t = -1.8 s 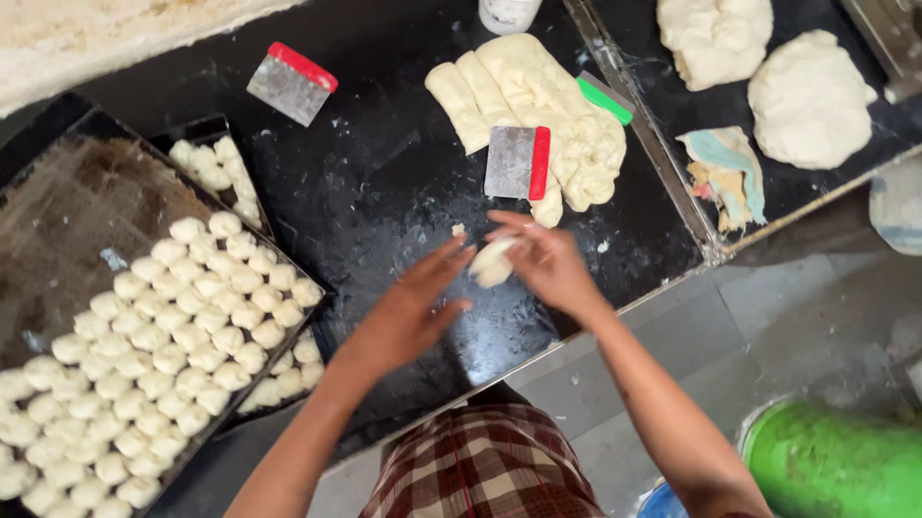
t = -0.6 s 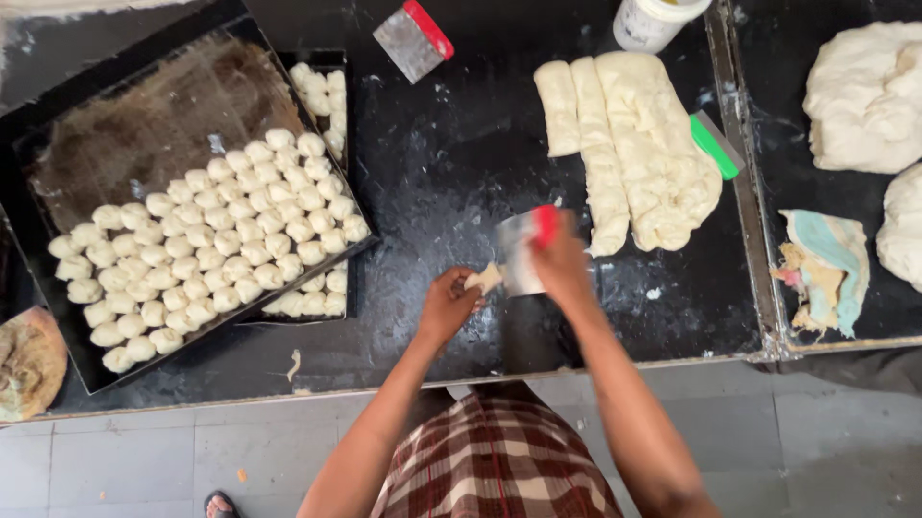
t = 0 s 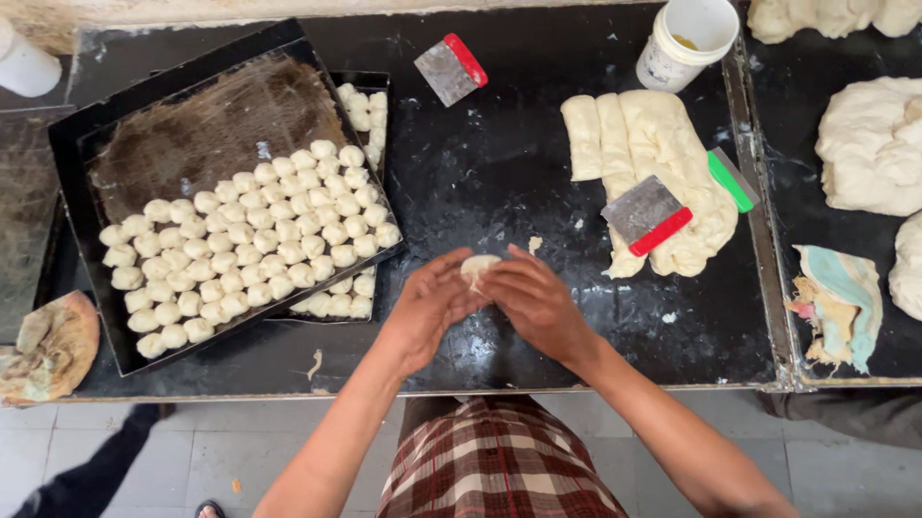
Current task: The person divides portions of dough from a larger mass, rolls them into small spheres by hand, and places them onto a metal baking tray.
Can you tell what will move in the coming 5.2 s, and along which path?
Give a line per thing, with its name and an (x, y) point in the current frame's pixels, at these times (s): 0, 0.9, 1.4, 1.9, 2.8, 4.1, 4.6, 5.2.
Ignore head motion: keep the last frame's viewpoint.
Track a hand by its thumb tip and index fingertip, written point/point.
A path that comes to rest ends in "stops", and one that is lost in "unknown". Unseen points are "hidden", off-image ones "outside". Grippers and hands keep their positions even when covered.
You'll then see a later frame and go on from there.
small dough piece: (478, 268) (369, 260) (296, 249) hidden hidden hidden hidden hidden
small dough piece: (529, 289) (529, 289) (529, 289) (529, 289) (474, 270) (417, 280) (270, 260) (250, 276)
left hand: (468, 282)/(475, 259) (364, 265)/(366, 244) (311, 259)/(326, 228) (205, 203)/(195, 161) (467, 268)/(478, 250) (400, 269)/(413, 249) (246, 261)/(254, 230) (216, 290)/(234, 246)
right hand: (486, 307)/(475, 291) (387, 275)/(372, 259) (294, 242)/(295, 198) (353, 180)/(344, 164) (491, 294)/(490, 271) (422, 276)/(411, 262) (255, 249)/(255, 228) (199, 265)/(205, 225)

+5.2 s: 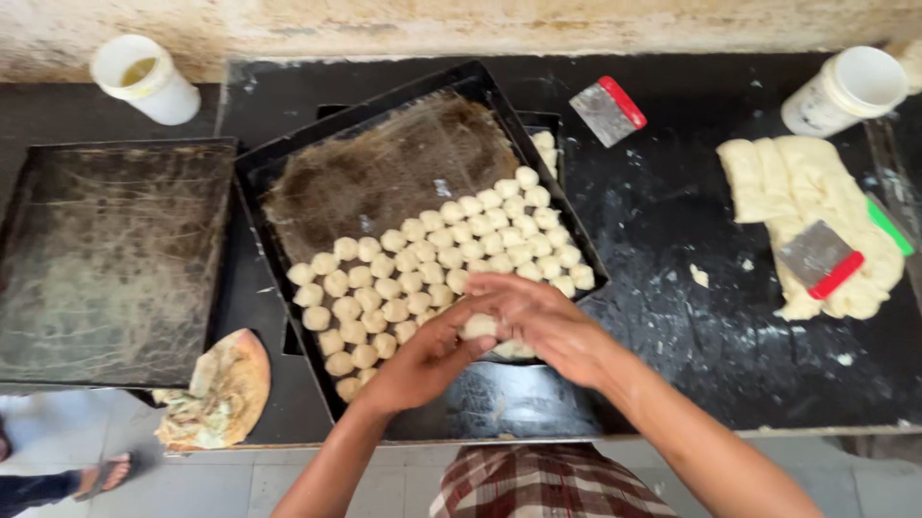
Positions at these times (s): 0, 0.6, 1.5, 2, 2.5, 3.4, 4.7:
metal dough scraper with red handle: (821, 260) (821, 260) (821, 260) (821, 260) (821, 260) (797, 235) (825, 298)
long dough strip: (742, 180) (742, 180) (753, 243) (757, 323) (757, 319) (708, 318) hidden
left hand: (470, 344)/(491, 301) (400, 254)/(386, 205) (756, 322)/(753, 305) (745, 322)/(737, 301) (686, 320)/(710, 304) (634, 322)/(633, 294) (643, 330)/(643, 315)
right hand: (497, 325)/(469, 282) (691, 290)/(720, 269) (742, 316)/(758, 269) (816, 329)/(815, 313) (745, 365)/(777, 309) (817, 218)/(829, 217) (858, 290)/(884, 279)

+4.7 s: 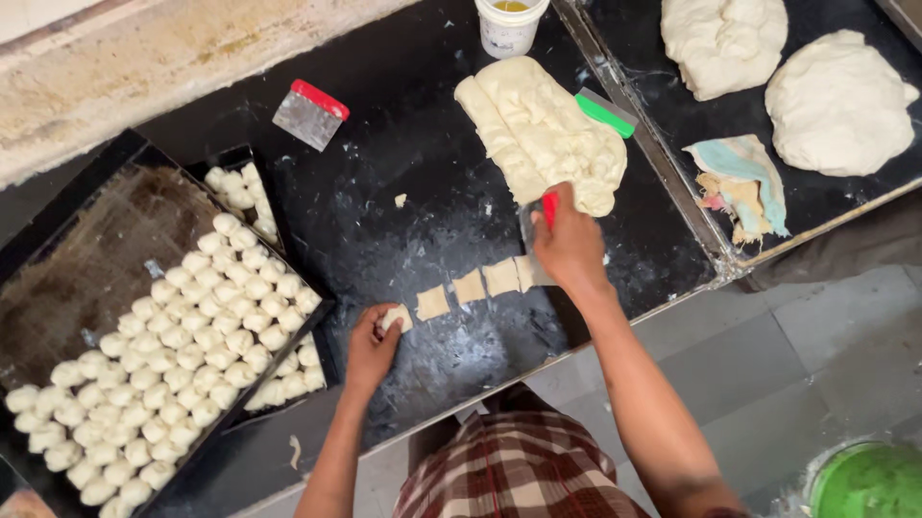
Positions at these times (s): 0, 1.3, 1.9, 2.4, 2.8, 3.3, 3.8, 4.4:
metal dough scraper with red handle: (539, 223) (567, 151) stops
small dough piece: (395, 319) (420, 248) (386, 267) (307, 304) (197, 364) (43, 359) stops
left hand: (398, 317)/(394, 303) (401, 262)/(413, 240) (362, 289)/(360, 260) (236, 338)/(245, 303) (93, 426)/(96, 405) outside (87, 506)/(102, 461) (341, 345)/(334, 308)
right hand: (538, 213)/(554, 194) (426, 268)/(407, 255) (372, 300)/(359, 285) (297, 354)/(286, 327) (89, 409)/(88, 368) outside (35, 404)/outside (415, 301)/(401, 283)

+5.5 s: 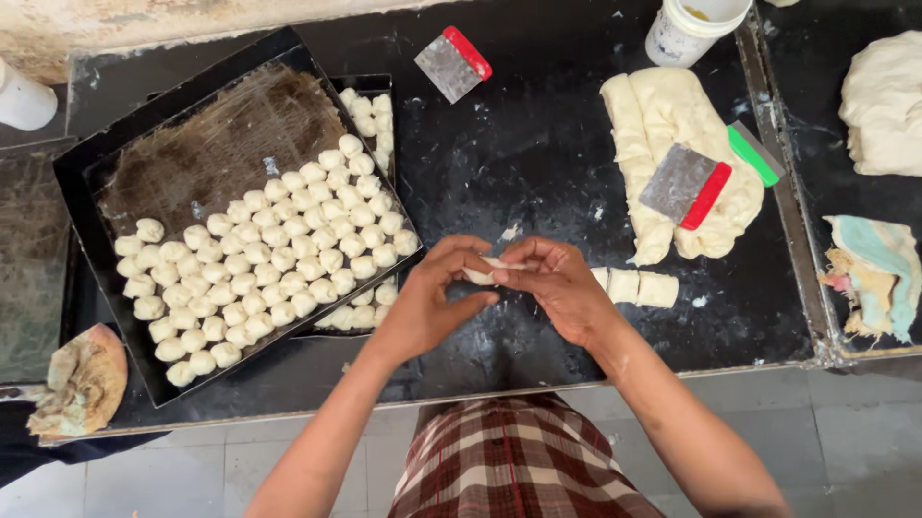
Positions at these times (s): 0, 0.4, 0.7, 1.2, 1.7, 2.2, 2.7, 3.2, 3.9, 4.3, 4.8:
small dough piece: (487, 269) (447, 272) (361, 270) (213, 285) hidden hidden hidden hidden hidden hidden hidden
small dough piece: (545, 282) (545, 282) (545, 282) (545, 282) (545, 282) (574, 281) (454, 227) (531, 255) (490, 285) (376, 273) (183, 219)
left hand: (486, 287)/(491, 273) (425, 284)/(429, 265) (351, 281)/(367, 250) (209, 291)/(226, 254) (160, 252)/(154, 237) (344, 262)/(350, 254) (452, 244)/(453, 213) (531, 268)/(542, 243) (479, 285)/(476, 271) (362, 296)/(376, 259) (135, 264)/(113, 240)
right hand: (497, 271)/(500, 257) (459, 294)/(457, 260) (371, 317)/(354, 305) (206, 297)/(192, 257) (149, 227)/(133, 219) (563, 287)/(560, 264) (504, 267)/(500, 253) (549, 292)/(554, 261) (500, 302)/(493, 277) (354, 276)/(346, 243) (154, 205)/(117, 194)

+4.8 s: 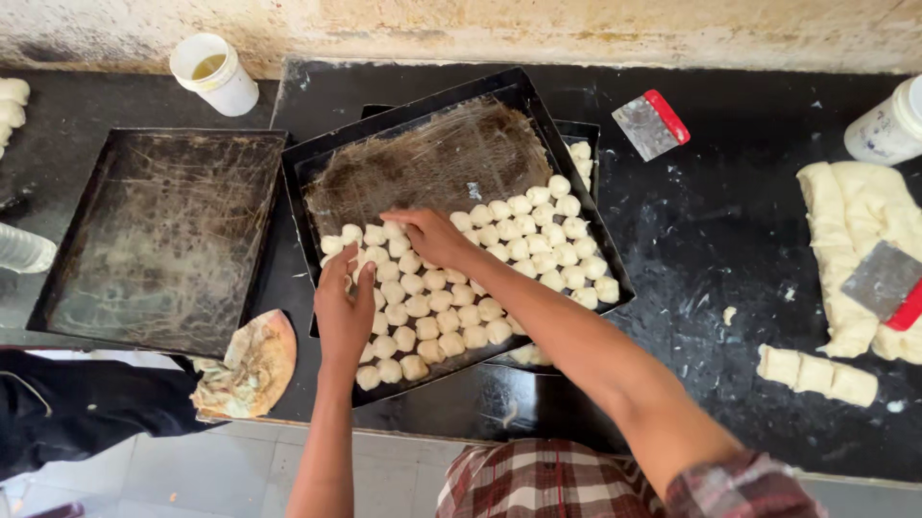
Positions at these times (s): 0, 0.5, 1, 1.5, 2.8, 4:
small dough piece: (779, 366) (779, 366) (707, 315) (697, 330) (428, 204) hidden
small dough piece: (815, 374) (815, 374) (815, 374) (815, 374) (815, 374) (712, 312)
left hand: (372, 264)/(355, 240) (498, 250)/(480, 208) (774, 333)/(786, 305) (771, 343)/(777, 329) (386, 267)/(349, 242) (792, 334)/(802, 306)
right hand: (401, 215)/(375, 201) (747, 377)/(749, 353) (806, 390)/(830, 350) (843, 399)/(842, 401) (430, 213)/(421, 186) (867, 388)/(876, 364)

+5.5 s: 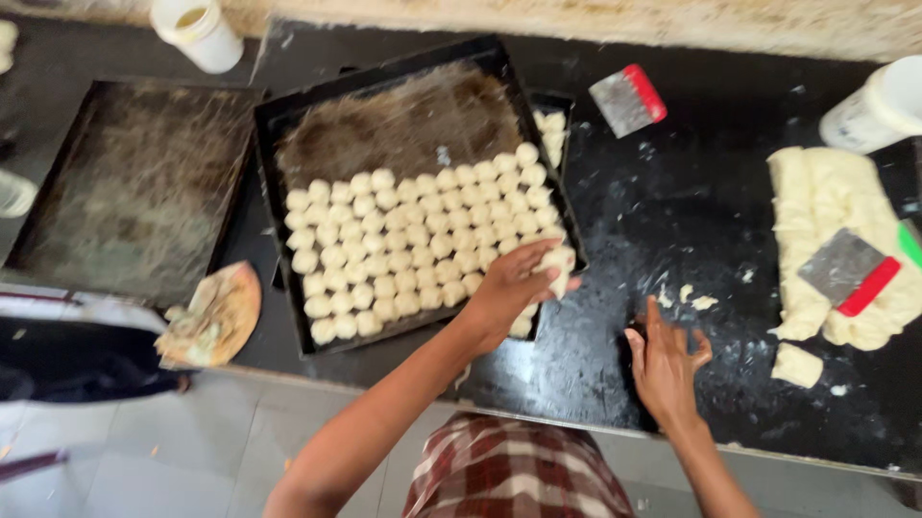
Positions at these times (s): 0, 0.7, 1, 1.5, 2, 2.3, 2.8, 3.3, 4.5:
small dough piece: (556, 268) (405, 225) hidden hidden hidden hidden hidden hidden hidden
small dough piece: (797, 366) (797, 366) (797, 366) (797, 366) (670, 307) (660, 312) (626, 261) (664, 279) (476, 250)
left hand: (554, 266)/(557, 234) (383, 219)/(371, 182) (361, 159)/(356, 140) (475, 194)/(468, 155) (681, 304)/(693, 286) (706, 318)/(717, 298) (654, 272)/(667, 259) (679, 286)/(681, 266) (482, 247)/(496, 226)
right hand: (625, 328)/(648, 292) (416, 254)/(400, 221) (389, 152)/(379, 123) (740, 366)/(743, 353) (727, 336)/(730, 312) (723, 326)/(731, 309) (685, 319)/(680, 307) (707, 303)/(713, 292) (496, 252)/(490, 196)

